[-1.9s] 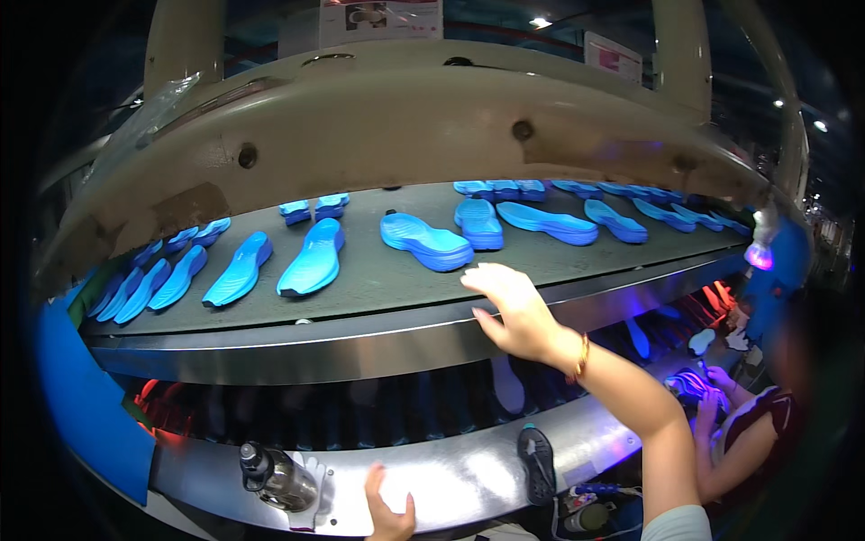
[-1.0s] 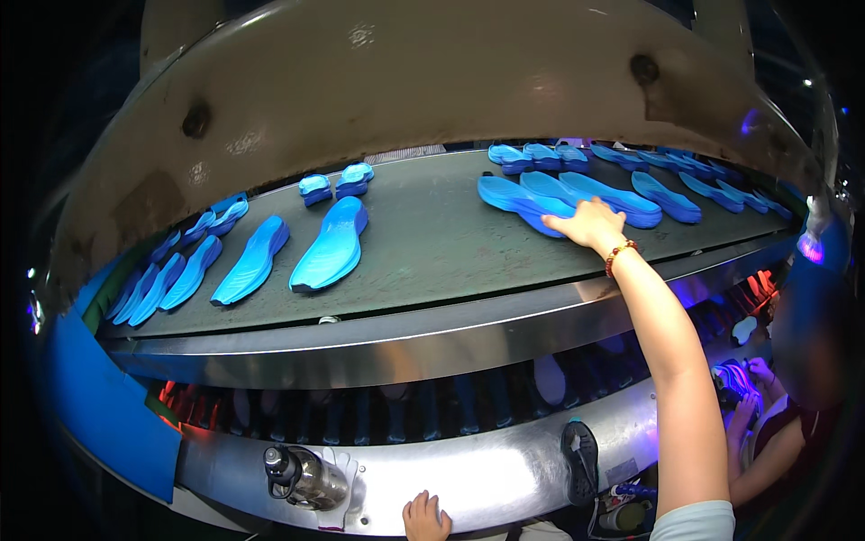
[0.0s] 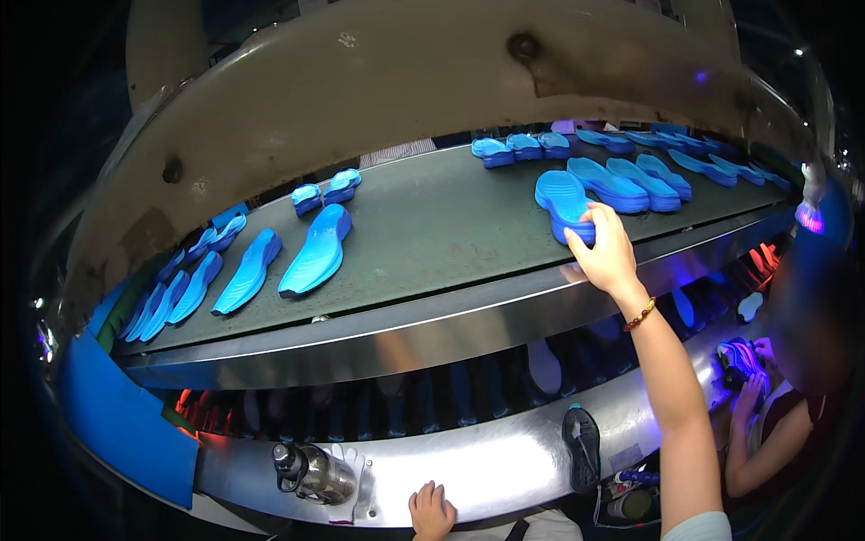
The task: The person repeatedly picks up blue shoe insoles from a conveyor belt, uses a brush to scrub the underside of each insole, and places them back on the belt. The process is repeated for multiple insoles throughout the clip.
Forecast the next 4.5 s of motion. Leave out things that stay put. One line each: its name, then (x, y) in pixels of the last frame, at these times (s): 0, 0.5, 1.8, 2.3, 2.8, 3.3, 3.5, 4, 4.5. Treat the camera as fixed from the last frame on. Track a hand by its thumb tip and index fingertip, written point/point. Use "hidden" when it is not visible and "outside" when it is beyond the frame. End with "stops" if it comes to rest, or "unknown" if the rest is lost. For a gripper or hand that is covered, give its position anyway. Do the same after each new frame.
blue shoe sole: (565, 206) (568, 208) (568, 207) (570, 208) (587, 231) (516, 472) (488, 487) (481, 491) (492, 490)
black-handled brush with hose: (585, 454) (585, 454) (585, 454) (585, 454) (585, 454) (585, 454) (585, 454) (594, 458) (611, 411)
left hand: (453, 509)/(440, 495) (451, 503)/(440, 486) (458, 500)/(448, 483) (461, 499)/(451, 483) (466, 495)/(455, 480) (487, 479)/(527, 463) (479, 493)/(500, 482) (463, 496)/(489, 488) (477, 495)/(499, 486)
right hand: (568, 236)/(585, 219) (574, 233)/(586, 220) (571, 243)/(589, 219) (574, 246)/(594, 219) (601, 284)/(620, 254) (545, 538)/(560, 507) (606, 487)/(574, 500) (615, 472)/(605, 478) (606, 408)/(606, 406)

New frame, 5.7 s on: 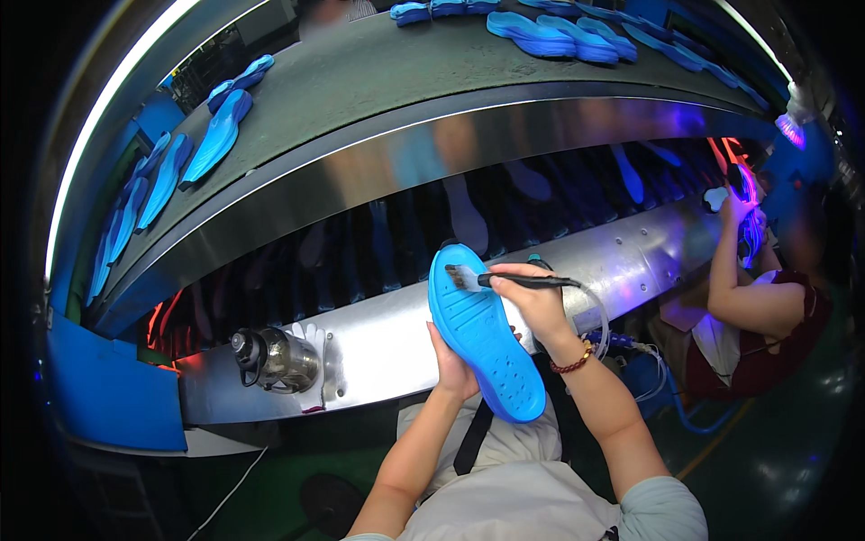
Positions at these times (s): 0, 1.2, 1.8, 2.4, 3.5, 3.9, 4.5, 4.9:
blue shoe sole: (482, 333) (467, 326) (400, 293) (380, 283) (442, 232) (518, 282) (496, 327) (489, 315)
black-handled brush with hose: (511, 280) (525, 366) (532, 336) (530, 339) (520, 339) (551, 357) (585, 325) (603, 293)
left hand: (424, 323)/(486, 305) (399, 321)/(451, 293) (345, 316)/(423, 263) (317, 318)/(392, 252) (377, 316)/(439, 262) (428, 300)/(466, 294) (451, 308)/(470, 320) (408, 299)/(440, 302)
right hand: (493, 283)/(489, 271) (505, 369)/(493, 351) (513, 364)/(501, 347) (515, 366)/(503, 349) (513, 359)/(496, 342) (538, 387)/(516, 376) (566, 354)/(546, 345) (581, 330)/(565, 318)

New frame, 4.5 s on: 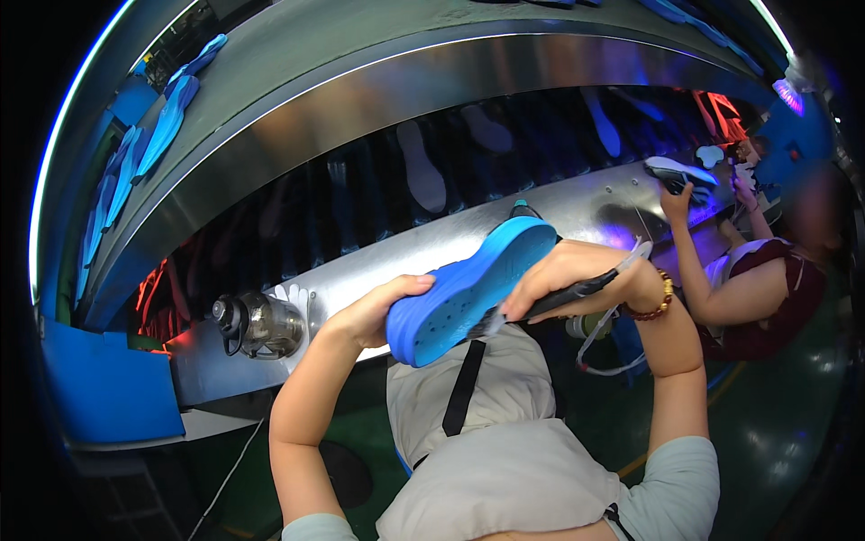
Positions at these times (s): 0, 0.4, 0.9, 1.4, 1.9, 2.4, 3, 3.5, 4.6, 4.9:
blue shoe sole: (469, 291) (462, 278) (448, 271) (437, 271) (439, 248) (428, 236) (436, 219) (458, 164) (479, 154) (535, 233)
black-handled brush with hose: (551, 300) (570, 265) (516, 275) (527, 321) (535, 336) (562, 289) (559, 284) (548, 311) (546, 358) (547, 336)
left hand: (418, 275)/(443, 283) (374, 267)/(412, 266) (379, 244)/(453, 234) (378, 250)/(442, 227) (373, 231)/(442, 201) (355, 221)/(427, 183) (366, 218)/(431, 164) (401, 252)/(454, 188) (393, 200)/(451, 175) (457, 220)/(487, 221)
right hand: (537, 324)/(516, 314) (554, 298)/(536, 286) (504, 287)/(494, 271) (502, 331)/(495, 320) (517, 345)/(508, 331) (536, 321)/(525, 301) (540, 295)/(530, 281) (526, 315)/(525, 295) (522, 354)/(515, 349) (548, 334)/(530, 335)

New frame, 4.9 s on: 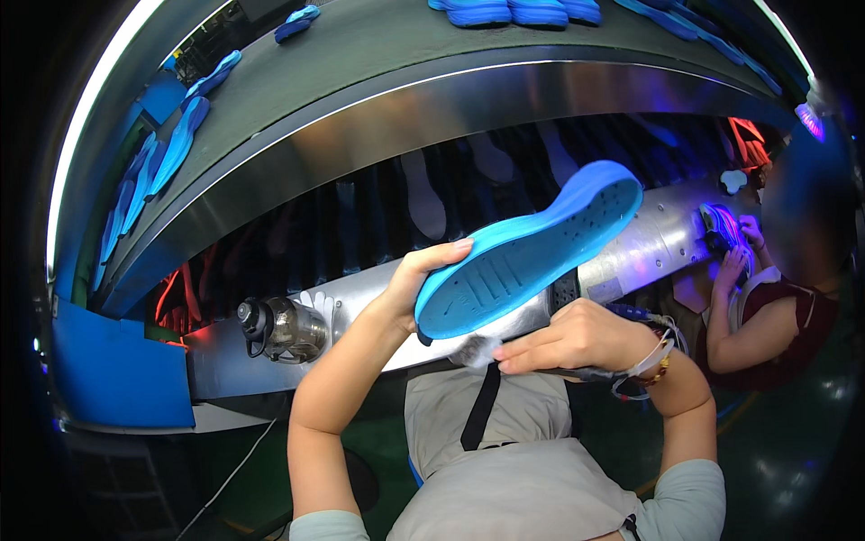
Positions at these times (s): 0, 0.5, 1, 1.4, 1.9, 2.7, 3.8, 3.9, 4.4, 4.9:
blue shoe sole: (530, 254) (512, 292) (523, 279) (501, 273) (350, 7) (345, 21) stops
blue shoe sole: (476, 11) (476, 11) (476, 11) (476, 11) (476, 11) (476, 11) (476, 11) (476, 11) (442, 5) (448, 4)
black-handled brush with hose: (532, 360) (572, 336) (583, 302) (589, 267) (611, 268) (577, 272) (585, 285) stops
left hand: (451, 236)/(484, 240) (464, 268)/(471, 275) (476, 268)/(506, 278) (461, 276)/(490, 271) (310, 50)/(368, 27) (438, 13)/(433, 44) (466, 49)/(418, 8) (470, 45)/outside (476, 31)/(438, 15) (478, 14)/(424, 7)
right hand: (534, 358)/(514, 357) (566, 342)/(549, 334) (572, 314)/(558, 300) (585, 266)/(577, 256) (636, 273)/(620, 274) (597, 269)/(585, 263) (590, 279)/(582, 274) stops

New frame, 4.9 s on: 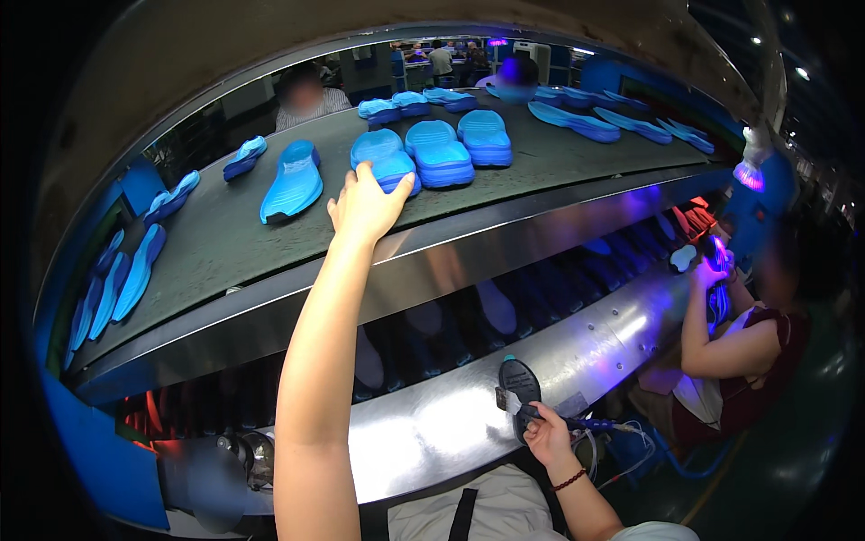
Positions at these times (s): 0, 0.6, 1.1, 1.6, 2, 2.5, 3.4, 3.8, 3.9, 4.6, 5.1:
blue shoe sole: (385, 160) (383, 159) (385, 158) (389, 158) (394, 158) (388, 154) (389, 159) (427, 142) (461, 138) (418, 148) (385, 233)
blue shoe sole: (438, 153) (438, 153) (438, 153) (438, 153) (438, 153) (438, 153) (446, 148) (475, 143) (509, 140) (438, 149) (438, 149)
blue shoe sole: (485, 138) (485, 138) (485, 138) (485, 138) (485, 138) (485, 138) (485, 138) (485, 138) (557, 133) (599, 140) (599, 140)
left hand: (410, 176)/(363, 166) (417, 183)/(363, 174) (418, 182)/(367, 174) (427, 181)/(376, 175) (429, 181)/(380, 176) (441, 184)/(413, 156) (466, 182)/(437, 168) (490, 174)/(472, 156) (525, 170)/(511, 154) (465, 163)/(443, 155) (314, 270)/(315, 245)

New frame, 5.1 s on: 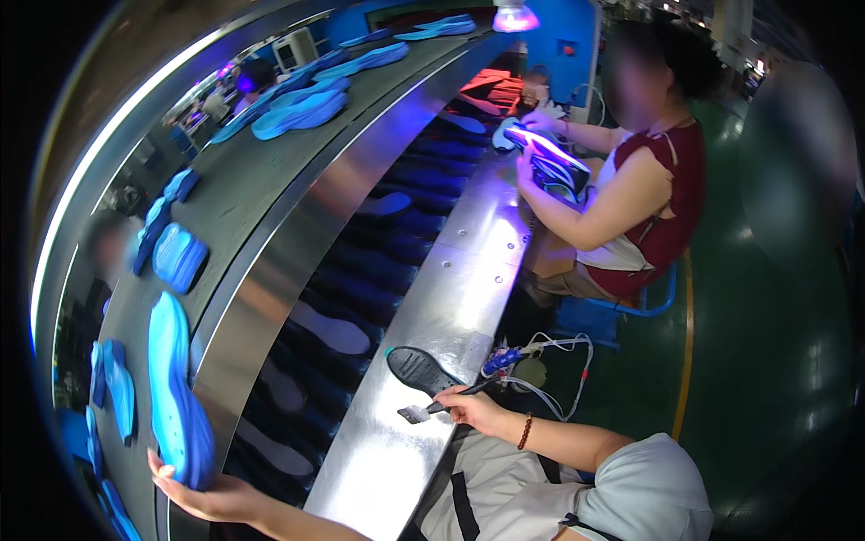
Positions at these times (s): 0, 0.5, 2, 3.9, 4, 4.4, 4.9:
blue shoe sole: (178, 390) (380, 488) (369, 438) (295, 455) (297, 454) (298, 453) (305, 450)
black-handled brush with hose: (445, 403) (460, 379) (408, 455) (435, 441) (423, 431) (429, 442) (437, 424)
left hand: (163, 466)/(154, 441) (365, 511)/(382, 466) (329, 465)/(357, 417) (268, 493)/(283, 425) stops
right hand: (441, 398)/(436, 399) (455, 375)/(450, 375) (401, 463)/(391, 456) (432, 467)/(413, 460) (428, 462)/(409, 455) (431, 458)/(411, 452) (441, 459)/(421, 452)

